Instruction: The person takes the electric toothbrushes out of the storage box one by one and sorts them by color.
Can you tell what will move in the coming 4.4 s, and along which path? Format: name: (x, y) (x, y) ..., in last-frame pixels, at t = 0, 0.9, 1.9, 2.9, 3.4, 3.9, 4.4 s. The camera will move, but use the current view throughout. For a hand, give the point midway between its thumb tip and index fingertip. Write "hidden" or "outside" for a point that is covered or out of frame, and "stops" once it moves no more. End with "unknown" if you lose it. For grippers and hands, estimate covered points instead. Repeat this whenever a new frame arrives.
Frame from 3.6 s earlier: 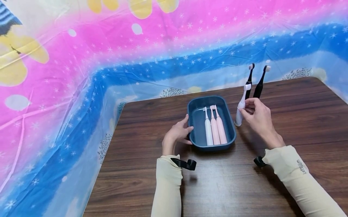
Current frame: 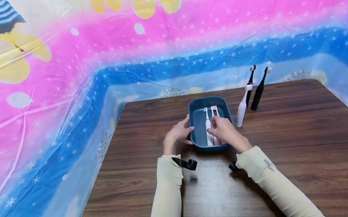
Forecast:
white electric toothbrush: (208, 127) (202, 127) (199, 127) (198, 126) (198, 125) (199, 122) (199, 119)
right hand: (204, 124) (197, 127) (195, 127) (194, 127) (194, 127) (196, 124) (195, 122)

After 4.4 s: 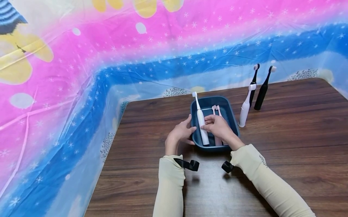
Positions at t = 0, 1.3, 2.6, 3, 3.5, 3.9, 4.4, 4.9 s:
white electric toothbrush: (201, 119) (207, 112) (216, 110) (223, 108) (230, 108) (235, 108) (243, 106) (252, 104)
right hand: (198, 122) (203, 116) (212, 115) (218, 114) (224, 113) (229, 113) (236, 113) (244, 112)

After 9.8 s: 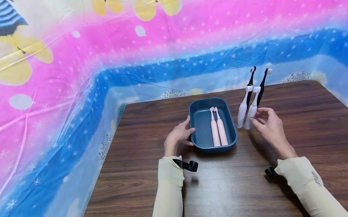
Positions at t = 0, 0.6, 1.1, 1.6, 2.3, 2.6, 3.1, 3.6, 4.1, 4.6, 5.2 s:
right hand: (248, 114) (251, 114) (251, 114) (242, 114) (229, 116) (224, 116) (216, 119) (212, 120) (209, 122) (207, 125) (203, 126)

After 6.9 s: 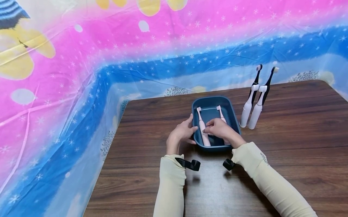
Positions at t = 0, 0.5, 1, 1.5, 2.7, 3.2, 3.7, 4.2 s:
pink electric toothbrush: (203, 127) (201, 125) (200, 125) (200, 122) (207, 116) (209, 115) (214, 115) (219, 115)
right hand: (199, 127) (197, 127) (196, 128) (197, 125) (203, 118) (205, 117) (210, 119) (214, 119)

